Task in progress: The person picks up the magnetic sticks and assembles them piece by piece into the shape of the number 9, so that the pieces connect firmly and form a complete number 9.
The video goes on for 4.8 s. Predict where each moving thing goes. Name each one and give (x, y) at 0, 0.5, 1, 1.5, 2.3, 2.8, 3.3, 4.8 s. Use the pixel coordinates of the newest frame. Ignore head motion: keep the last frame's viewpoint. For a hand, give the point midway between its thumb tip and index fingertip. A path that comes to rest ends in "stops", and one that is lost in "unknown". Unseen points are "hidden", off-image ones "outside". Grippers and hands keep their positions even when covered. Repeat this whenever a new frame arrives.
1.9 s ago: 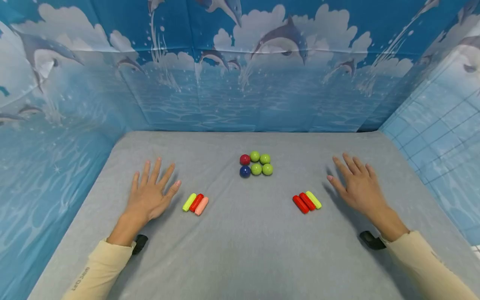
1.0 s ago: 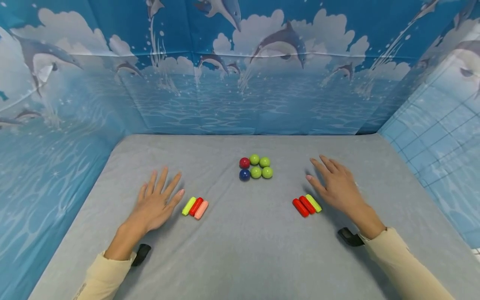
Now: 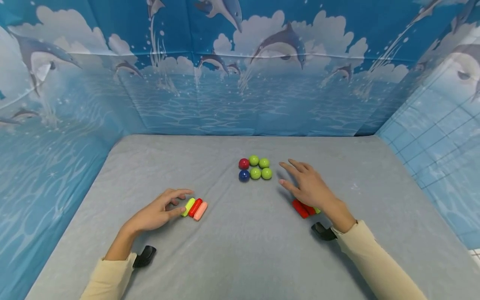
lime green magnetic ball: (267, 173) (267, 173) (268, 174) (269, 181) (272, 193) stops
yellow-green magnetic stick: (188, 207) (188, 207) (188, 207) (188, 207) (186, 205) (190, 196) (217, 188) (256, 192)
left hand: (198, 202) (198, 206) (197, 205) (198, 206) (196, 206) (201, 197) (229, 189) (266, 194)
right hand: (288, 172) (278, 172) (275, 175) (273, 180) (276, 195) stops

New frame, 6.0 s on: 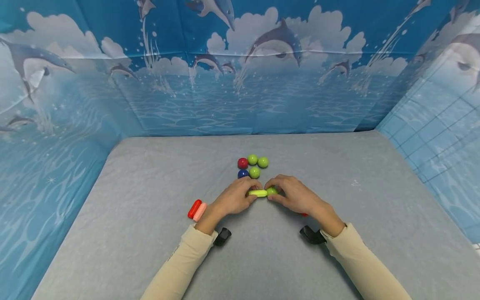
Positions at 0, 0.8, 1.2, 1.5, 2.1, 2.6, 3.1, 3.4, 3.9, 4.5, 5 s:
dark blue magnetic ball: (243, 173) (243, 174) (244, 175) (243, 175) (243, 175) (243, 178) (241, 184) (240, 189) (242, 192) stops
left hand: (266, 194) (259, 184) (254, 175) (253, 174) (253, 176) (253, 179) (251, 184) (249, 189) (251, 192) (251, 193) (230, 194)

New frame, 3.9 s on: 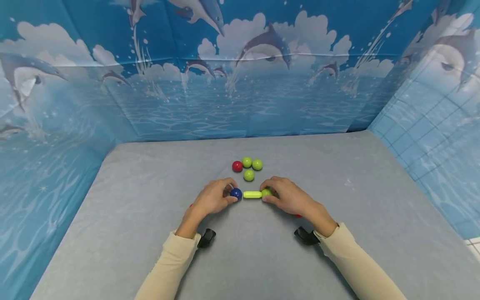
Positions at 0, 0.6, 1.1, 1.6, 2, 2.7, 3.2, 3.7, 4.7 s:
red magnetic stick: (188, 210) (188, 210) (188, 210) (188, 210) (189, 210) (198, 201) (224, 209) (232, 210) (235, 210)
left hand: (244, 194) (244, 195) (224, 196) (205, 207) (200, 210) (211, 199) (236, 200) (243, 197) (244, 199)

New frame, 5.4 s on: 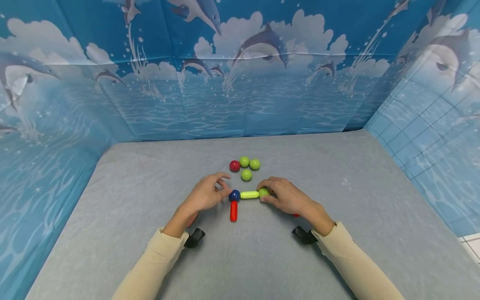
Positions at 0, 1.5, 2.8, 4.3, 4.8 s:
dark red magnetic ball: (235, 166) (233, 168) (226, 214) (232, 224) (233, 223)
left hand: (239, 186) (241, 168) (238, 216) (245, 223) (246, 221)

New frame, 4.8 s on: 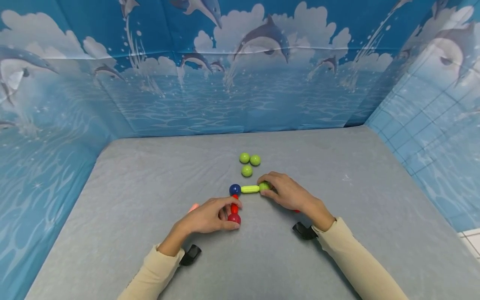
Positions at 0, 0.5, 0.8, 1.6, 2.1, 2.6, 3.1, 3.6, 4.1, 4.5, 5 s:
yellow-green magnetic stick: hidden hidden hidden (310, 204) (305, 198) (306, 196) (303, 190) (293, 195) (277, 205) (259, 213) (252, 218)
left hand: (247, 218) (247, 204) stops
right hand: (266, 189) (267, 190) (267, 190) (290, 184) (309, 196) (309, 197) (305, 193) (294, 197) (278, 209) (261, 217) (254, 223)

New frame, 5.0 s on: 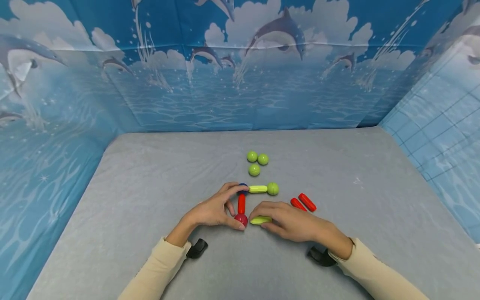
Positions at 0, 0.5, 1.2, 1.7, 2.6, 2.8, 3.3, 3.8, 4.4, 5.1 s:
lime green magnetic ball: (263, 159) (263, 159) (263, 159) (263, 159) (263, 159) (263, 159) (265, 161) (272, 164) (281, 186) (277, 217)
left hand: (254, 207) (254, 207) (254, 224) stops
right hand: (262, 225) (260, 225) (261, 224) (271, 200) (271, 158) (270, 157) (270, 162) (276, 163) (286, 188) (280, 220)

